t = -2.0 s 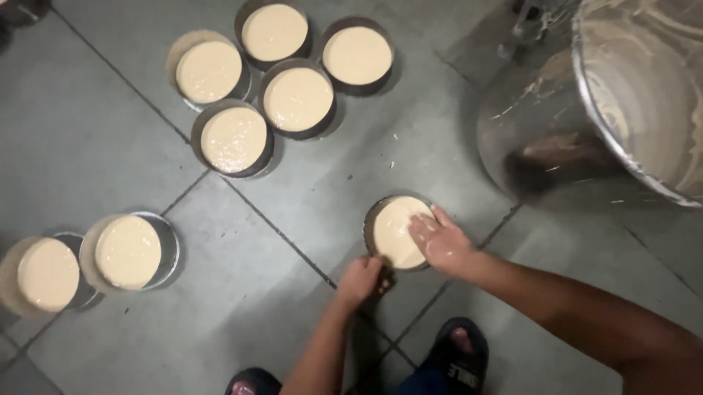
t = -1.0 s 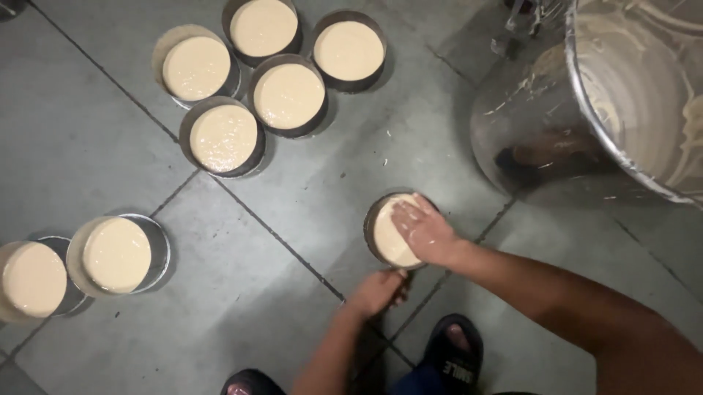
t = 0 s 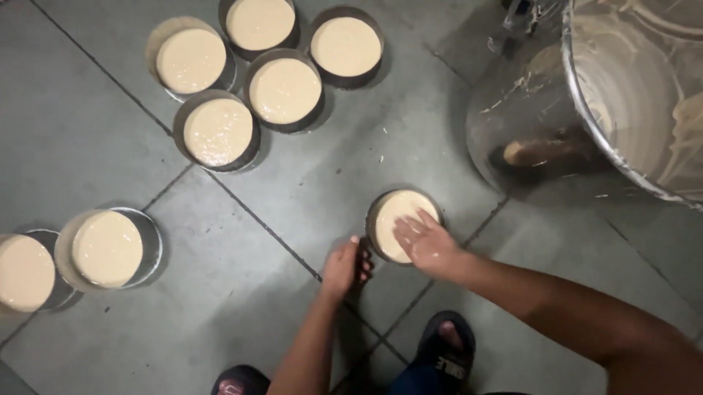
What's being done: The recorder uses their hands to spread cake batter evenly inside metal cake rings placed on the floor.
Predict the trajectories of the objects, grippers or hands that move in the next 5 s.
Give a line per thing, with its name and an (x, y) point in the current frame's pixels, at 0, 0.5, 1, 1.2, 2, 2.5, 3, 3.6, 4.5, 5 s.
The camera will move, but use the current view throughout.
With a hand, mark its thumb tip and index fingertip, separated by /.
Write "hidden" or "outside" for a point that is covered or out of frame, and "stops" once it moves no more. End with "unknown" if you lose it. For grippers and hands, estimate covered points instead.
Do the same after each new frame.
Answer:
right hand: (416, 244)/(404, 223) (422, 250)/(409, 229) (418, 273)/(405, 249) (394, 251)/(384, 240) (418, 226)/(412, 227) (413, 232)/(406, 232) (432, 236)/(397, 229) (425, 238)/(412, 233) (417, 243)/(389, 231) (413, 254)/(391, 238)

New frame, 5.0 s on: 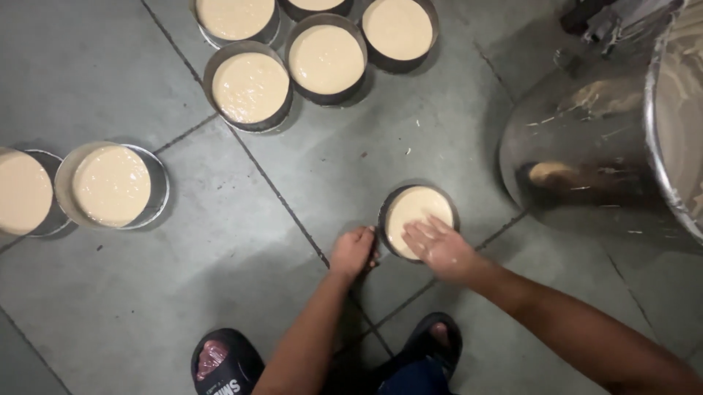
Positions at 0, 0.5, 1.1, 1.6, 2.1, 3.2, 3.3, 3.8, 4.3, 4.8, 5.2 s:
dark metal cake ring with batter: (418, 222) (418, 222) (418, 222) (418, 222) (418, 222) (418, 222) (418, 222) (418, 222) (413, 221) (307, 208) (212, 224)
left hand: (373, 227)/(377, 245) (372, 230)/(376, 247) (371, 231)/(375, 248) (371, 228)/(376, 244) (370, 229)/(374, 244) (371, 229)/(375, 245) (371, 229)/(376, 245) (372, 229)/(377, 244) (385, 234)/(373, 223) (288, 242)/(273, 227) (211, 261)/(199, 251)
right hand: (425, 253)/(406, 232) (427, 239)/(408, 217) (441, 246)/(428, 225) (433, 268)/(415, 244) (431, 203)/(428, 213) (429, 229)/(421, 226) (434, 231)/(421, 227) (463, 247)/(431, 229) (432, 208)/(423, 221) (428, 204)/(428, 214) (429, 211)/(432, 217)

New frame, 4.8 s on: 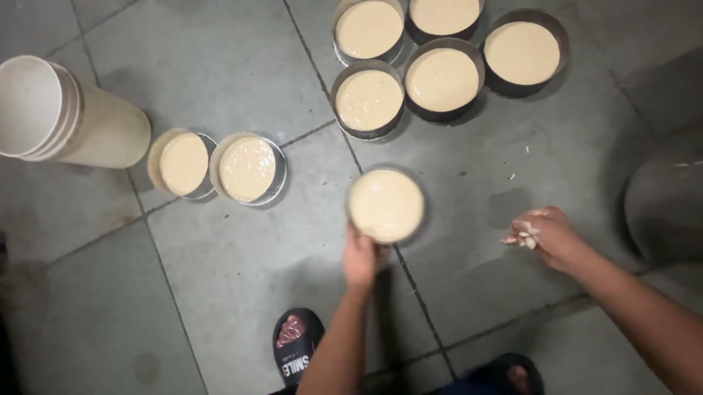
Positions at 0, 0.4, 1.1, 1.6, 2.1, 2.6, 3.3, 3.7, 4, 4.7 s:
dark metal cake ring with batter: (387, 205) (305, 204) (230, 130) stops
grey metal cake ring with batter: (368, 100) (368, 100) (368, 100) (363, 82) (390, 132) (470, 224) (464, 233) (466, 241) (467, 240) (478, 248)
left hand: (366, 235)/(356, 220) (301, 239)/(294, 229) (275, 158)/(280, 159) (354, 118)/(335, 107) (368, 168)/(347, 147) (449, 268)/(423, 244) (434, 253)/(430, 260) (446, 273)/(431, 286) (433, 236)/(423, 241) (441, 238)/(429, 241)
right hand: (518, 223)/(515, 234) (518, 231)/(521, 237) (518, 239)/(519, 246) (518, 249)/(526, 257) (497, 253)/(512, 253) (463, 261)/(456, 244) (481, 253)/(472, 230) (478, 255)/(468, 232) (469, 251)/(457, 233) (468, 264)/(455, 243)

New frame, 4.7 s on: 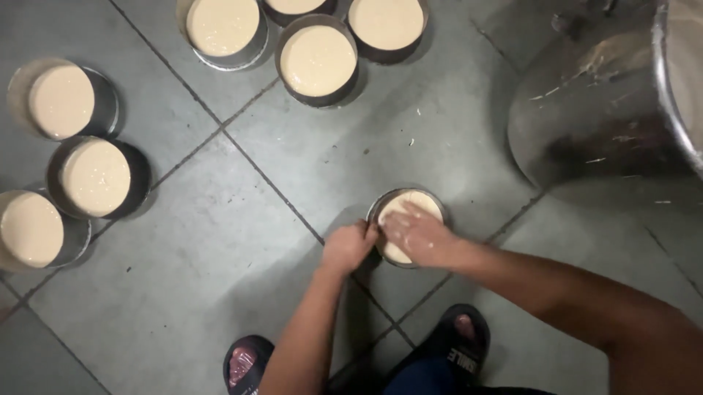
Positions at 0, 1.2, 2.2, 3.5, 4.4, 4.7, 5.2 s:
grey metal cake ring with batter: (408, 227) (412, 230) (423, 225) (418, 229) (427, 236) (425, 239) (433, 236)
left hand: (375, 227)/(365, 233) (402, 270)/(405, 291) (389, 232)/(383, 239) (407, 261)/(406, 281) (406, 247)/(399, 266) (398, 251)/(389, 256) (403, 242)/(392, 250)
right hand: (406, 244)/(389, 228) (410, 248)/(396, 234) (425, 248)/(409, 232) (418, 240)/(399, 221) (437, 241)/(419, 222) (429, 240)/(415, 221) (440, 255)/(422, 231)

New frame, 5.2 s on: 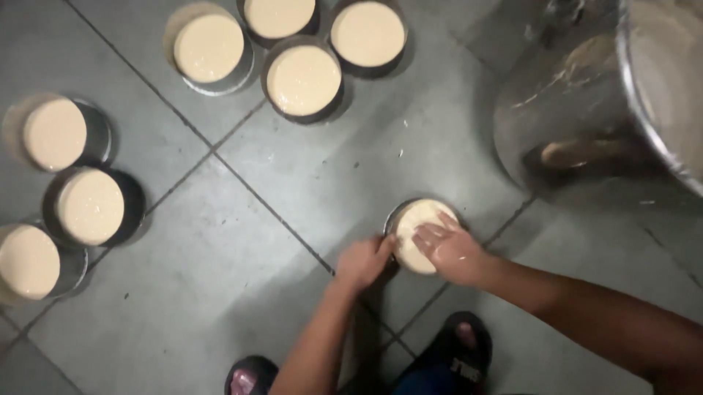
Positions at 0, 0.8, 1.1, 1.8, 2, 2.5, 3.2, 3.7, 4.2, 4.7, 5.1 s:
grey metal cake ring with batter: (424, 235) (422, 230) (414, 226) (404, 228) stops
left hand: (395, 242)/(385, 251) (394, 237)/(383, 245) (396, 255)/(400, 267) (385, 251)/(388, 262) (397, 259)/(403, 277) (334, 223)/(343, 239) (335, 224)/(344, 240) (338, 224)/(347, 240) stops
right hand: (432, 253)/(413, 230) (424, 252)/(408, 232) (429, 245)/(415, 226) (423, 242)/(407, 221) (406, 246)/(389, 230) (413, 240)/(401, 223) (425, 247)/(415, 229) (409, 263)/(392, 245) (406, 210)/(410, 216) (426, 231)/(412, 227) (422, 227)/(411, 227)

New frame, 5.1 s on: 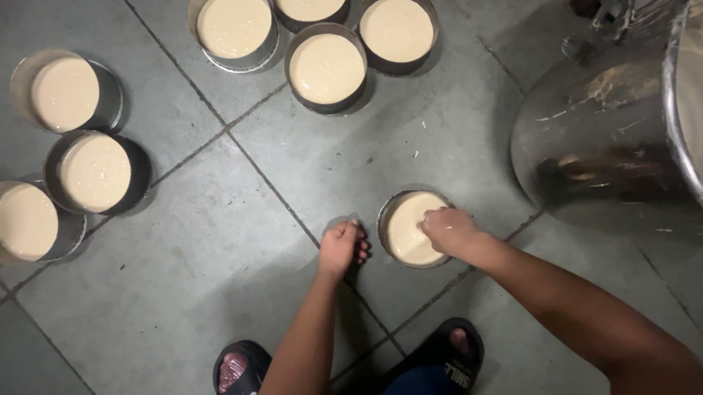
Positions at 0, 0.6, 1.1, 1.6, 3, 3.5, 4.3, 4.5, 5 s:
right hand: (436, 232)/(424, 231) (438, 235)/(425, 227) (458, 189)/(460, 228) (438, 214)/(451, 230) (430, 236)/(422, 231) (434, 242)/(430, 238) (432, 197)/(418, 209) (439, 195)/(431, 207) (432, 225)/(437, 222)

